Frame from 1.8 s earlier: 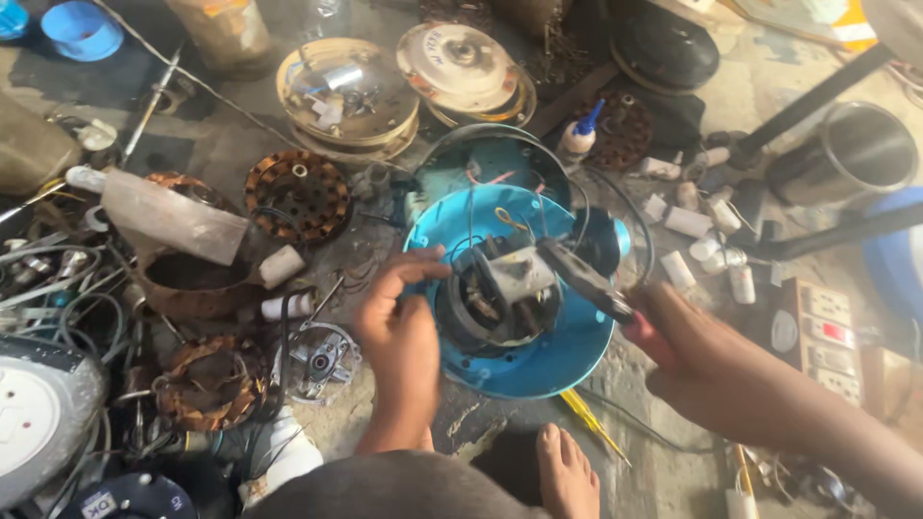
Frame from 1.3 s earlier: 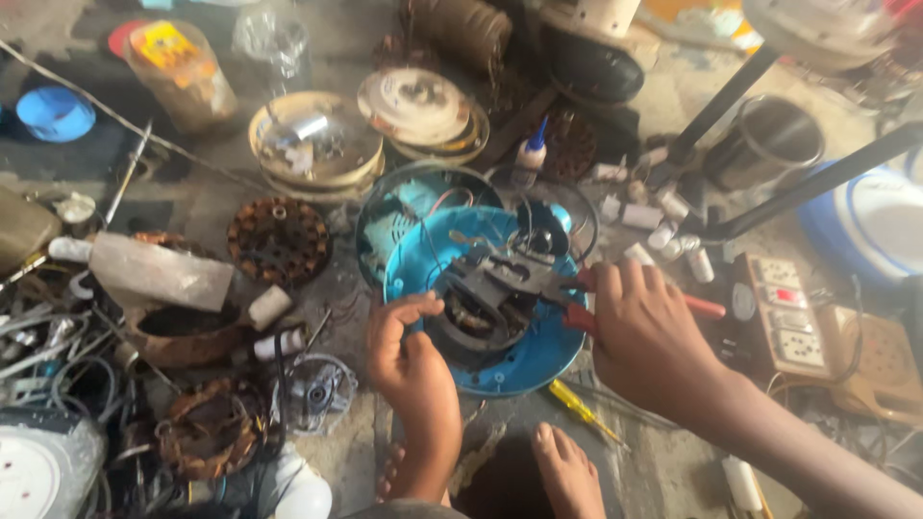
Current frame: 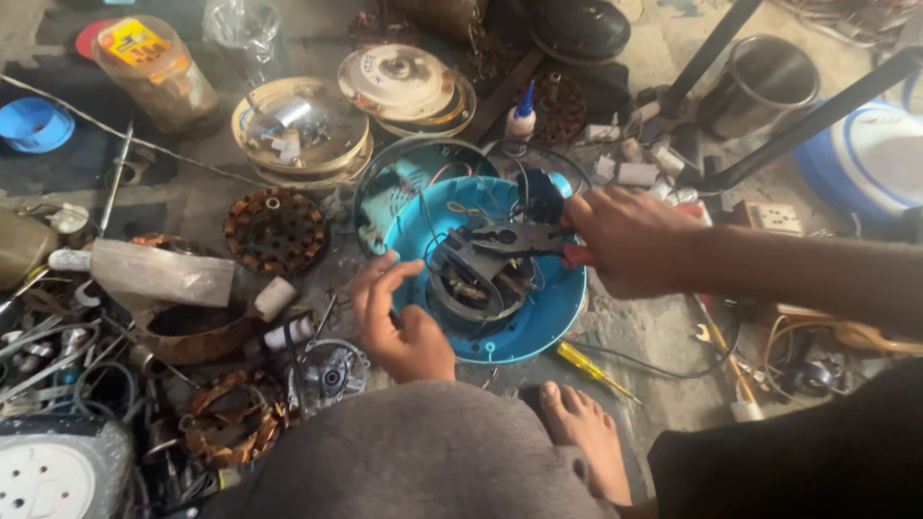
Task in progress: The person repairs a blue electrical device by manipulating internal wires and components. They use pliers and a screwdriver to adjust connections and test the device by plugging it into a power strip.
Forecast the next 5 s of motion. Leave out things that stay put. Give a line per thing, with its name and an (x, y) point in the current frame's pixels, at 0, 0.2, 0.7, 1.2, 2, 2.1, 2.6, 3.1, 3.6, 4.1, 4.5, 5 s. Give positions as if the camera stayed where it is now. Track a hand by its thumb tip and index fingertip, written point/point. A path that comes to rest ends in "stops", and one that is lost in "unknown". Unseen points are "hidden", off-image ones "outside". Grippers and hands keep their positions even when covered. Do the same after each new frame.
blue mixer housing with motor: (485, 270) (497, 264) (493, 244) (491, 247) (504, 259) (500, 258) (496, 267) stops
red-handled pliers: (560, 242) (562, 215) (560, 178) (674, 303) (672, 333) stops
yellow screwdriver: (591, 369) (591, 369) (591, 369) (591, 369) (611, 316) (638, 257) (579, 179) (546, 197) (528, 210) (513, 217) (509, 210) (514, 208)
left hand: (417, 316)/(422, 272) (416, 312)/(423, 264) (461, 270)/(461, 231) (498, 243)/(494, 214) (503, 244)/(497, 214) (506, 246)/(499, 217) (499, 248)/(493, 223) (495, 247)/(491, 219) (496, 247)/(492, 223) (496, 245)/(490, 220) (494, 247)/(488, 208) (496, 246)/(473, 186)
right hand: (571, 260)/(572, 221) (582, 227)/(566, 191) (612, 182)/(560, 134) (666, 327)/(675, 307) (632, 308)/(629, 291) (667, 252)/(658, 230) (566, 177)/(564, 111) (557, 183)/(554, 122) (541, 196)/(536, 140) (506, 207)/(486, 149) (491, 203)/(474, 157) (491, 199)/(486, 147)

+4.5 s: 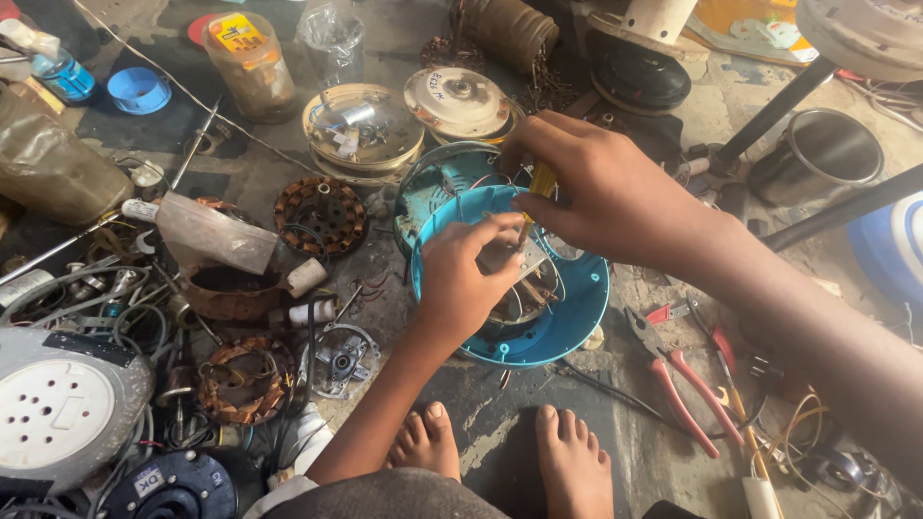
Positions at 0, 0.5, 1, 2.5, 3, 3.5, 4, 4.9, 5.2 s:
red-handled pliers: (678, 378) (678, 378) (678, 378) (681, 373) (713, 370) (603, 287) (597, 257) stops
yellow screwdriver: (537, 192) (540, 195) (538, 191) (646, 457) stops
left hand: (519, 258)/(519, 220) (520, 258)/(508, 196) (524, 259)/(515, 200) (539, 270)/(529, 244) (504, 260)/(496, 237) (508, 264)/(513, 218) (517, 267)/(517, 230) (480, 244)/(469, 203) (443, 221)/(447, 200)
right hand: (522, 207)/(514, 162) (522, 205)/(526, 156) (537, 210)/(523, 159) (665, 404)/(699, 375) (701, 396)/(707, 389) (639, 316)/(614, 271) (645, 291)/(609, 225) (607, 284)/(623, 236) (599, 285)/(616, 243)

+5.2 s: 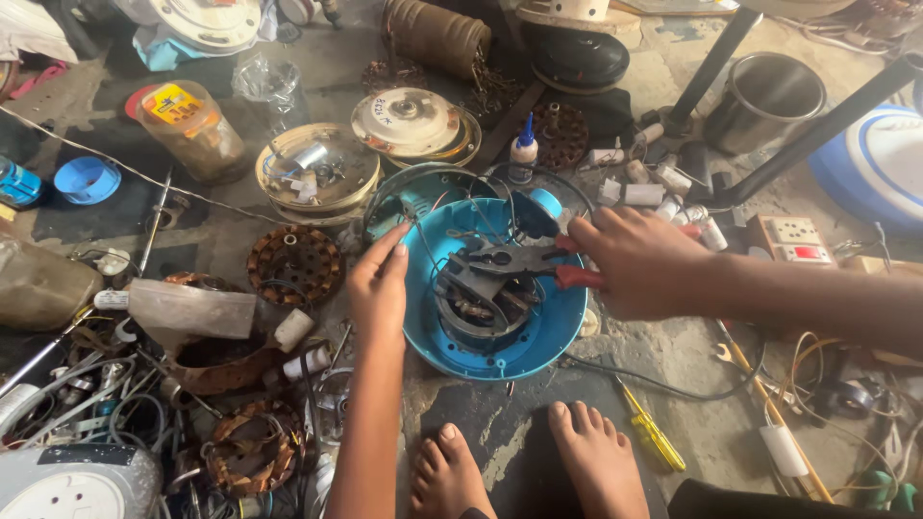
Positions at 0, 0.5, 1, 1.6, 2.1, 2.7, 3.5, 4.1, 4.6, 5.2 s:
blue mixer housing with motor: (490, 288) (485, 294) (480, 329) (523, 324) (556, 300) (560, 313) (558, 310) (558, 309) (548, 320) (549, 320)
red-handled pliers: (555, 261) (545, 290) (685, 325) (685, 348) (685, 366) stops
round teal vented base cover: (430, 213) (430, 213) (430, 213) (427, 205) (492, 165) (505, 166) (500, 161) (495, 162) (488, 173) (487, 174)
left hand: (403, 249)/(402, 227) (400, 264)/(396, 243) (402, 303)/(431, 297) (448, 321)/(467, 317) (486, 355)/(494, 350) (493, 349)/(502, 342) (498, 366)/(500, 348) (496, 348)/(495, 335) (487, 365)/(487, 350) (483, 364)/(484, 351)
right hand: (562, 283)/(571, 237) (551, 313)/(564, 267) (663, 325)/(661, 291) (598, 296)/(597, 263) (643, 293)/(631, 276) (639, 293)/(627, 274) (636, 290)/(624, 270) (634, 289)/(621, 267) (626, 302)/(619, 283) (624, 299)/(615, 282)

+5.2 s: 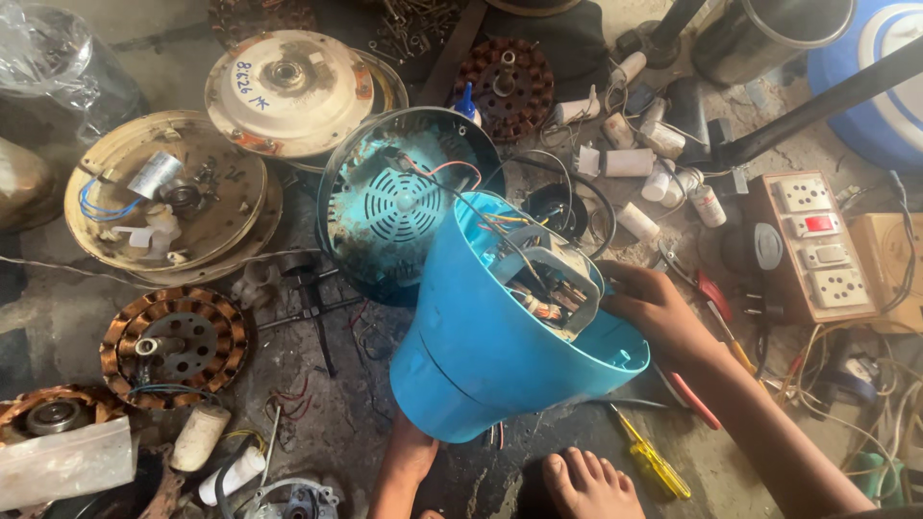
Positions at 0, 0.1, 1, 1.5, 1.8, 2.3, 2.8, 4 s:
blue mixer housing with motor: (512, 317) (513, 318) (511, 317) (505, 317) (504, 316) (505, 314) (499, 318) (474, 322)
left hand: (441, 389)/(439, 359) (439, 391)/(437, 361) (438, 391)/(438, 361) (433, 386)/(439, 370) (431, 390)/(435, 365) (430, 386)/(436, 370) (383, 392)/(402, 385) (350, 384)/(383, 361)
right hand: (606, 304)/(592, 272) (608, 302)/(593, 270) (605, 302)/(592, 269) (605, 305)/(592, 269) (605, 304)/(590, 269) (604, 307)/(586, 270) (600, 317)/(581, 281) (561, 353)/(573, 291)

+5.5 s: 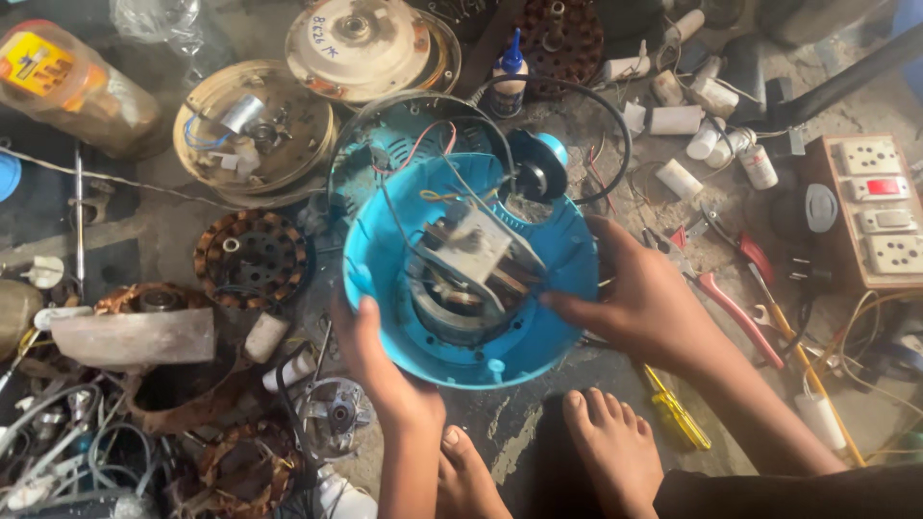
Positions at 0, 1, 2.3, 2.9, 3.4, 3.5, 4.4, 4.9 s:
blue mixer housing with motor: (472, 271) (434, 276) (458, 292) (463, 288) (468, 284) (469, 285) (464, 284) (463, 294)
round teal vented base cover: (414, 170) (410, 162) (368, 190) (374, 184) (368, 181) (370, 180) (365, 174) (374, 194)
left hand: (355, 299)/(352, 263) (329, 278)/(328, 238) (395, 369)/(338, 333) (400, 371)/(342, 328) (377, 339)/(346, 318) (376, 334)/(346, 315) (388, 323)/(392, 256) (393, 310)/(403, 254)
right hand: (547, 297)/(580, 212) (540, 287)/(546, 200) (525, 323)/(554, 205) (537, 313)/(558, 210) (529, 316)/(563, 199) (529, 316)/(563, 199) (518, 326)/(560, 197) (510, 329)/(555, 197)

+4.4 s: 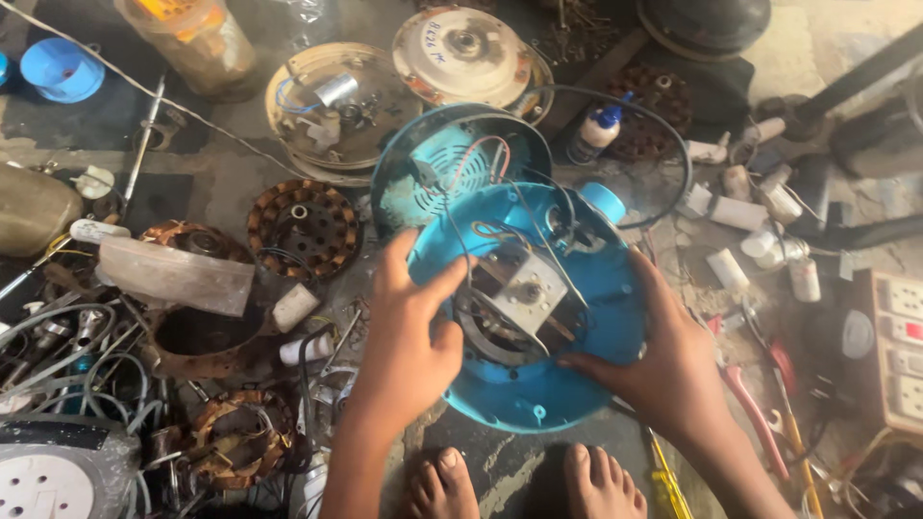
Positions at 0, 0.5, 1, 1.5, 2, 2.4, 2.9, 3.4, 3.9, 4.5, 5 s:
blue mixer housing with motor: (526, 307) (523, 316) (516, 341) (524, 319) (524, 319) (524, 319) (524, 319) (524, 319) (524, 319) (551, 318) (549, 349)
round teal vented base cover: (459, 180) (457, 200) (468, 198) (468, 198) (468, 198) (468, 198) (468, 198) (468, 198) (468, 198) (490, 198) (484, 214)
black power plug with cord: hidden (842, 393) (842, 393) (842, 393) (842, 393) (882, 402) outside outside outside outside outside
left hand: (445, 324)/(469, 262) (443, 314)/(469, 263) (399, 308)/(402, 292) (443, 418)/(450, 411) (469, 400)/(479, 400) (478, 402)/(489, 402) (476, 398)/(488, 396) (473, 401)/(483, 396) (457, 398)/(467, 391) (422, 304)/(439, 288) (425, 288)/(455, 267)
right hand: (566, 361)/(638, 250) (557, 361)/(637, 249) (662, 469)/(682, 407) (618, 496)/(629, 475) (762, 506)/(762, 514) (848, 427)/(866, 385) (912, 450)/outside outside (917, 369)/outside (707, 372)/(718, 303) (698, 267)/(663, 249)

